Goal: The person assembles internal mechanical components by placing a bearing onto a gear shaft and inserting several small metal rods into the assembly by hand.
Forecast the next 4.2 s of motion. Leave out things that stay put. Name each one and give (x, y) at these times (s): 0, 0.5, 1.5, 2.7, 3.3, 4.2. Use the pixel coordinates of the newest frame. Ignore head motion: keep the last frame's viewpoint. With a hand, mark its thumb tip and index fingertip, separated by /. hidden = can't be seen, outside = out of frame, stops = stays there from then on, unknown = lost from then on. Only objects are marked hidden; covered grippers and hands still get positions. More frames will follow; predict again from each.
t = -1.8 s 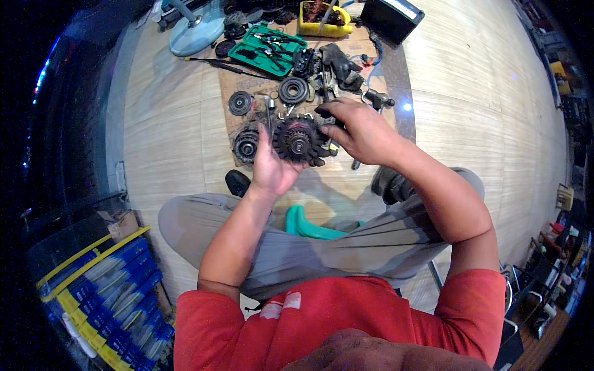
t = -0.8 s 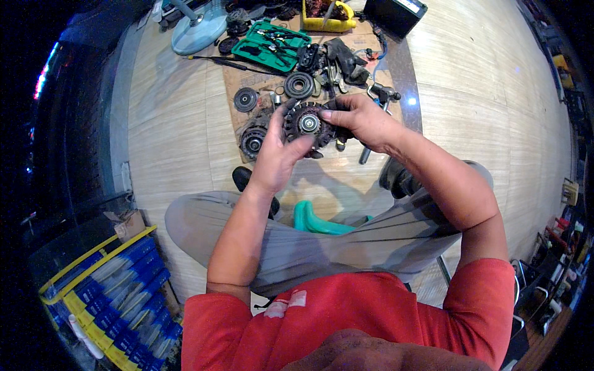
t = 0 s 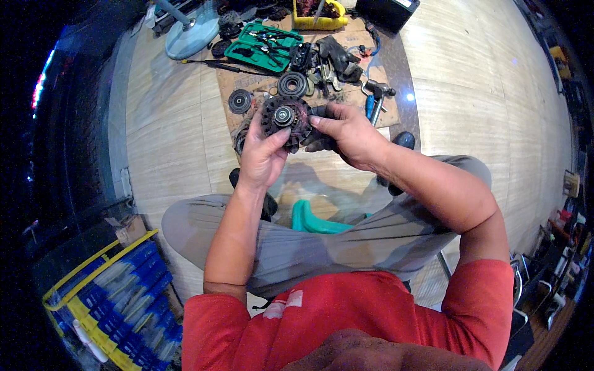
dark toothed rotor with metal shaft: (287, 120) (288, 123) (287, 122) (269, 126) (293, 132) (251, 116)
left hand: (288, 132)/(279, 101) (285, 132)/(280, 103) (292, 136)/(272, 106) (261, 136)/(264, 102) (299, 151)/(287, 108) (235, 115)/(250, 101)
right hand: (310, 119)/(302, 116) (314, 122)/(316, 122) (310, 132)/(315, 123) (334, 96)/(341, 93) (358, 64)/(352, 69) (330, 101)/(318, 109)

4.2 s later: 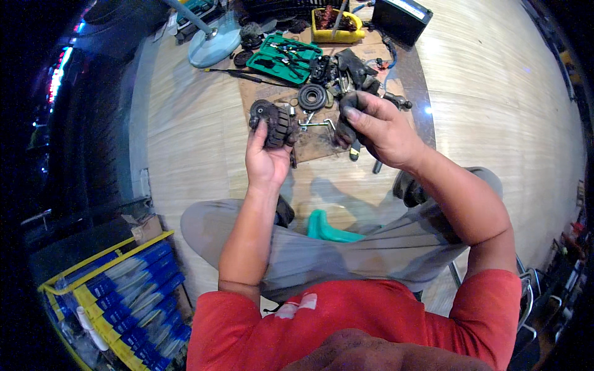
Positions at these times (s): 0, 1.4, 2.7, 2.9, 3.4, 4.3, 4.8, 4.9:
dark toothed rotor with metal shaft: (273, 124) (272, 136) (266, 125) (245, 120) (234, 124) (273, 128) (298, 145) (297, 145)
left hand: (258, 122)/(272, 110) (270, 143)/(264, 116) (263, 127)/(261, 112) (230, 124)/(237, 108) (221, 129)/(222, 112) (266, 136)/(266, 111) (299, 163)/(289, 114) (299, 161)/(288, 116)
right hand: (346, 111)/(336, 119) (375, 71)/(382, 49) (342, 151)/(339, 143) (345, 128)/(347, 120) (379, 98)/(382, 97) (368, 150)/(355, 96) (327, 131)/(317, 124) (335, 128)/(324, 120)

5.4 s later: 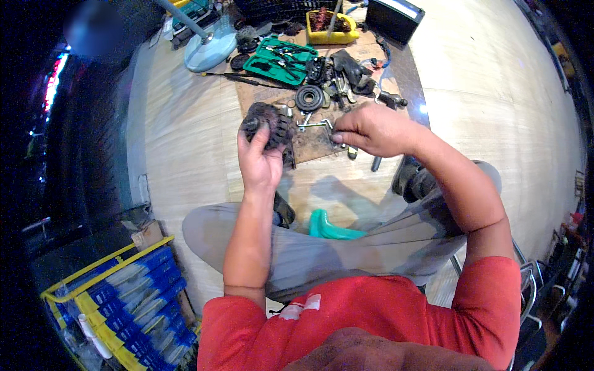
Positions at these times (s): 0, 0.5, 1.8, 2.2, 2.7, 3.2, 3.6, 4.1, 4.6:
dark toothed rotor with metal shaft: (267, 126) (235, 124) (235, 128) (223, 132) (234, 119) (225, 124) (280, 137) (308, 149) (281, 134)
left hand: (264, 127)/(257, 113) (222, 127)/(226, 108) (219, 133)/(230, 113) (205, 138)/(214, 118) (213, 124)/(226, 103) (200, 129)/(220, 105) (268, 140)/(273, 119) (310, 163)/(302, 122) (282, 138)/(276, 120)
right hand: (337, 139)/(346, 136) (342, 120)/(347, 119) (334, 133)/(341, 129) (364, 114)/(368, 109) (426, 109)/(426, 106) (426, 102)/(434, 102) (386, 140)/(377, 107) (335, 146)/(321, 131) (344, 143)/(341, 137)

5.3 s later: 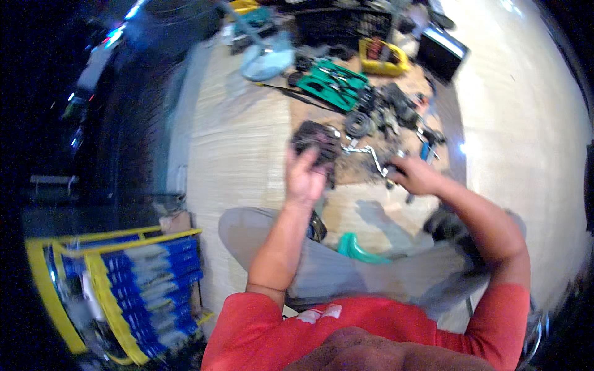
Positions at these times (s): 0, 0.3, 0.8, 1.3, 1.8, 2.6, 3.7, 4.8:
dark toothed rotor with metal shaft: (316, 144) (354, 158) (363, 163) (362, 161) (315, 144) (332, 150) (344, 157) (301, 136)
left hand: (313, 148)/(313, 130) (363, 172)/(346, 138) (369, 174)/(358, 143) (364, 170)/(358, 142) (303, 143)/(312, 127) (325, 153)/(327, 131) (351, 155)/(343, 140) (289, 135)/(293, 123)
right hand: (389, 177)/(393, 171) (387, 203)/(380, 171) (387, 179)/(382, 172) (389, 166)/(386, 168) (397, 164)/(397, 162) (413, 185)/(403, 151) (399, 186)/(400, 182) (464, 134)/(465, 129)

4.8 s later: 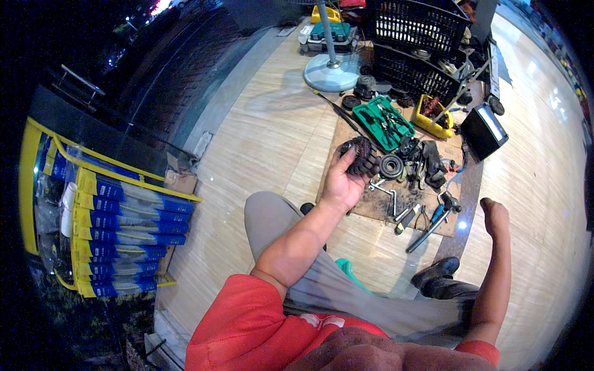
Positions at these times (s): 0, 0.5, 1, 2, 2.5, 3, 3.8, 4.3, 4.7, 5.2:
dark toothed rotor with metal shaft: (360, 156) (406, 211) (395, 197) (391, 192) (371, 166) (394, 193) (402, 198) (354, 158) (334, 146) (348, 149)
left hand: (351, 150)/(357, 142) (410, 220)/(409, 194) (394, 198)/(398, 179) (397, 194)/(392, 173) (367, 160)/(370, 150) (399, 201)/(394, 177) (408, 209)/(403, 185) (339, 150)/(354, 144) (315, 137)/(331, 133) (333, 142)/(345, 137)
right hand: (482, 207)/(483, 204) (417, 221)/(414, 197) (423, 213)/(423, 212) (426, 223)/(425, 221) (433, 210)/(432, 206) (417, 230)/(417, 201) (411, 219)/(406, 218) (420, 218)/(421, 217) (459, 214)/(460, 212) (487, 220)/(495, 204)

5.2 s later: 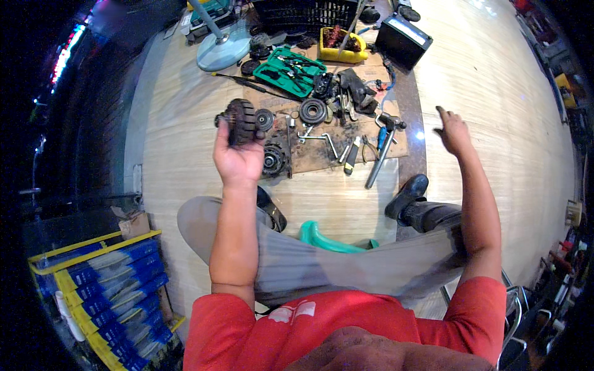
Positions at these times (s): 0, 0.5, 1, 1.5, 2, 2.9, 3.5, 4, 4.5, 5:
dark toothed rotor with metal shaft: (239, 122) (332, 156) (325, 155) (275, 128) (316, 149) (271, 130) (299, 146) (322, 161) (300, 144) (278, 133)
left hand: (221, 122)/(231, 111) (336, 167)/(324, 132) (331, 165)/(319, 133) (260, 129)/(272, 114) (319, 155)/(308, 129) (247, 132)/(266, 112) (281, 147)/(295, 125) (325, 169)/(322, 140) (302, 144)/(296, 125) (251, 132)/(272, 115)
right hand: (437, 128)/(440, 109) (357, 166)/(349, 137) (362, 148)/(358, 145) (363, 148)/(363, 147) (348, 177)/(341, 151) (373, 132)/(371, 129) (402, 139)/(392, 123) (349, 159)/(335, 142) (353, 163)/(350, 159) (373, 136)/(370, 132)

